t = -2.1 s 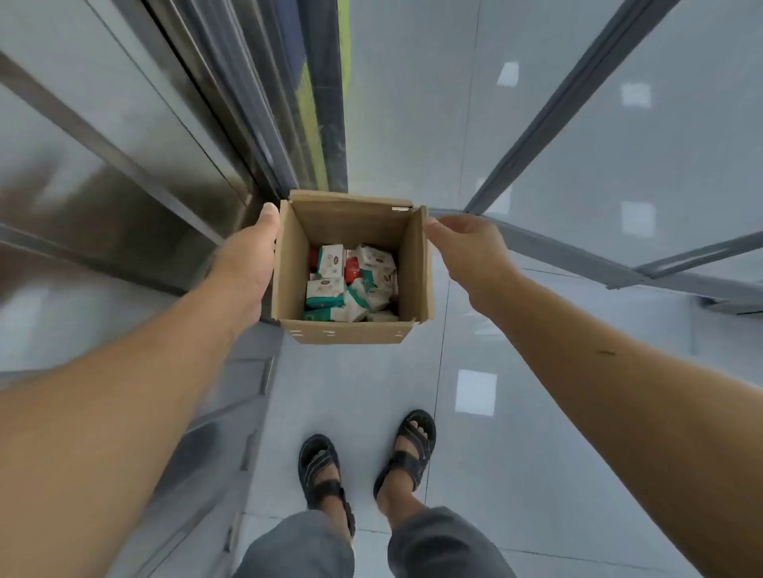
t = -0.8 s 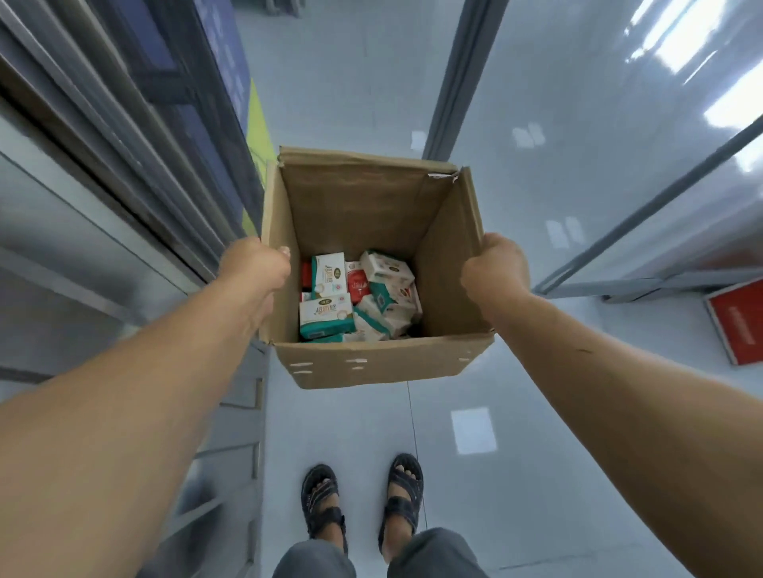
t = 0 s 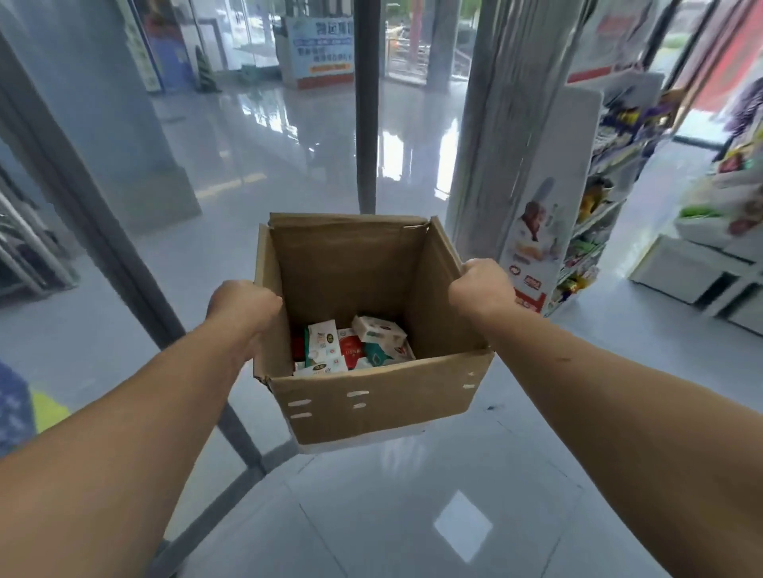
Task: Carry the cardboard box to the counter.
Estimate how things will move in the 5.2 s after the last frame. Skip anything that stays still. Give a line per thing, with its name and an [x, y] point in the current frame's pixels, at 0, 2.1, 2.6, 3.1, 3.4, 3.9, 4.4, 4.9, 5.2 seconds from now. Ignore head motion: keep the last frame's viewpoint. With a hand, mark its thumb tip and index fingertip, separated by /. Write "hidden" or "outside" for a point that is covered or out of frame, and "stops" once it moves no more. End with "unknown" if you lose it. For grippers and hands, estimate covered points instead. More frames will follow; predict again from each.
open cardboard box: [367, 328] outside outside outside outside outside outside outside outside
white and teal tissue pack: [378, 330] outside outside outside outside outside outside outside outside
white and teal tissue pack: [386, 353] outside outside outside outside outside outside outside outside
white and teal tissue pack: [320, 369] hidden hidden hidden outside outside outside outside outside
left hand: [274, 299]/[268, 302] [738, 212]/[713, 210] outside outside outside outside outside outside outside
right hand: [464, 288]/[455, 284] outside outside outside outside outside outside outside outside

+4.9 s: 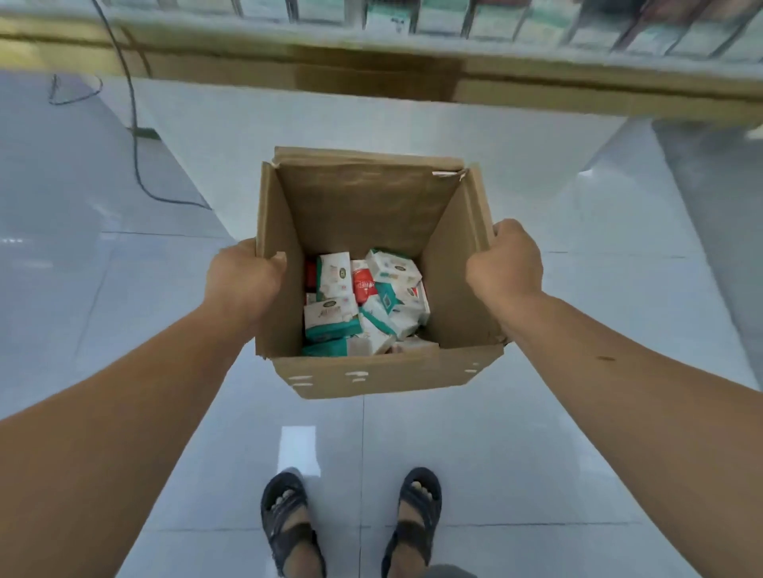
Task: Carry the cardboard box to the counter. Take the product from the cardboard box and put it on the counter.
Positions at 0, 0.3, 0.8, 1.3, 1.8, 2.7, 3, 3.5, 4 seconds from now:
open cardboard box: [378, 272] [365, 294] [361, 292] stops
white and teal tissue pack: [395, 266] [380, 289] [377, 289] [376, 285] [376, 285] [368, 284] [368, 258] [363, 42] hidden
white and teal tissue pack: [399, 294] [385, 311] [380, 309] stops
left hand: [279, 247]/[277, 250] [295, 278]/[291, 275] [301, 275]/[299, 270] [312, 247]/[313, 239] [328, 249]/[334, 256] [325, 243]/[336, 247] [322, 228]/[338, 227] outside unknown
right hand: [486, 265]/[489, 245] [439, 294]/[442, 279] [423, 291]/[429, 271] [385, 280]/[387, 259] [378, 297]/[379, 280] [365, 305]/[362, 282] [366, 272]/[364, 258] [376, 6]/outside unknown

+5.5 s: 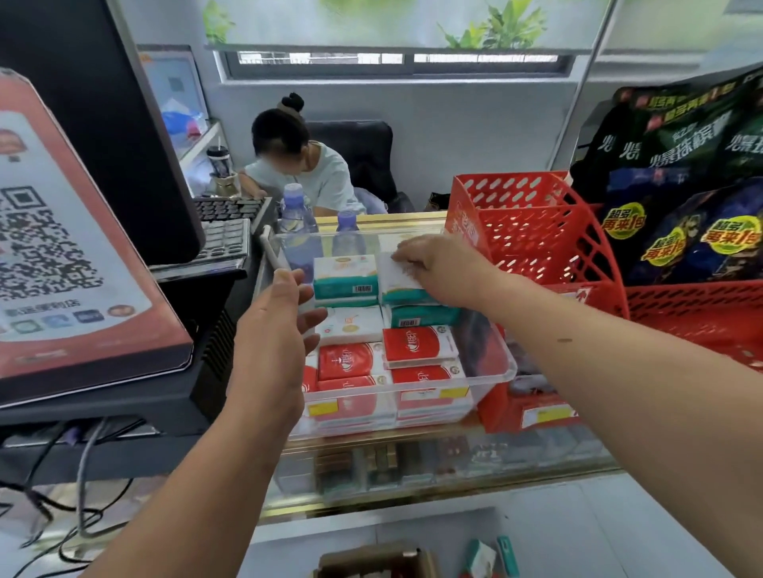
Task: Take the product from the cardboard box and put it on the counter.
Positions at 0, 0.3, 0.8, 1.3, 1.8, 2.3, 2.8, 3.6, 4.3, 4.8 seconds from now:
white and teal tissue pack: [405, 274] [409, 288] [427, 283] hidden hidden hidden hidden hidden [429, 283] [429, 283]
white and teal tissue pack: outside outside outside outside outside outside outside outside [415, 550] [381, 368]
left hand: [276, 268]/[309, 269] [285, 266]/[316, 270] [307, 307]/[336, 304] [310, 530]/[335, 545] outside outside outside [309, 566]/[331, 564] [270, 501]/[323, 483] [181, 353]/[262, 360]
right hand: [410, 261]/[392, 251] [420, 291]/[408, 287] [432, 321]/[404, 307] [426, 562]/[412, 533] outside outside outside outside/[377, 547] [431, 514]/[432, 478] [422, 344]/[432, 338]

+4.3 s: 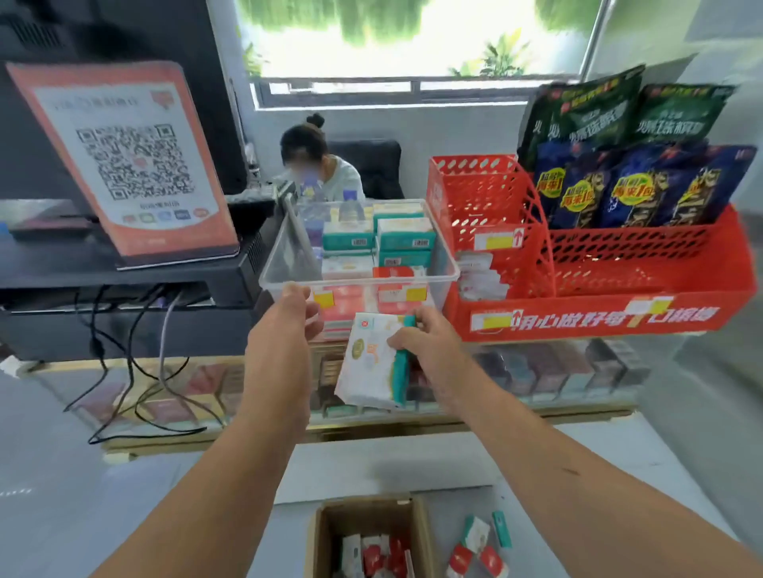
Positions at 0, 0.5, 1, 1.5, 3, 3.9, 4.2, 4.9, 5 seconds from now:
white and teal tissue pack: [376, 360] [356, 251] [339, 224] [343, 219] stops
left hand: [286, 283]/[317, 289] [248, 189]/[286, 204] [269, 177]/[295, 189] [300, 196]/[320, 202] [276, 277]/[302, 277] [331, 511]/[342, 516] [332, 541]/[344, 546] [332, 532]/[338, 530] [332, 529]/[338, 527]
right hand: [387, 338]/[391, 324] [386, 238]/[394, 237] [353, 228]/[366, 224] [359, 221]/[376, 214] [356, 305]/[346, 299] [374, 568]/[370, 560] outside/[362, 567] outside outside/[350, 569]

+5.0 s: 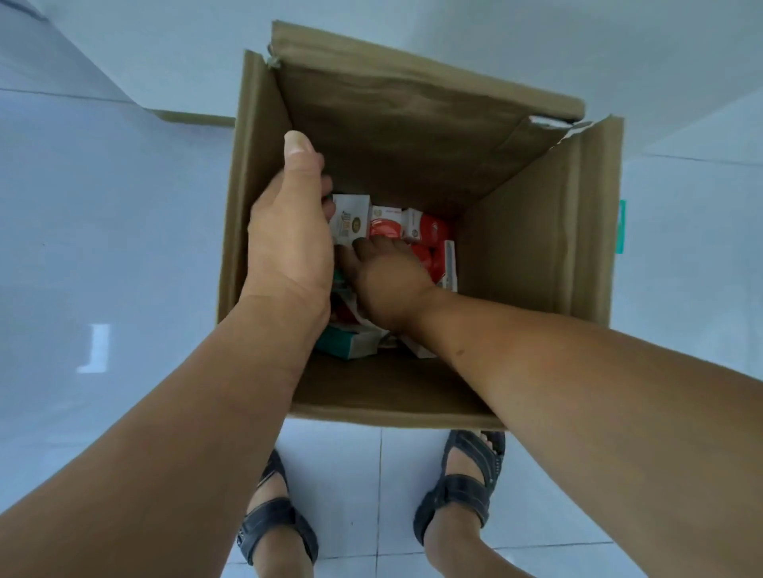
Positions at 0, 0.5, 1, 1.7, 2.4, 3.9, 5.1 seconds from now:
white and teal tissue pack: [348, 341] [348, 341] [348, 341] [348, 341] [348, 341] [348, 341] [326, 340]

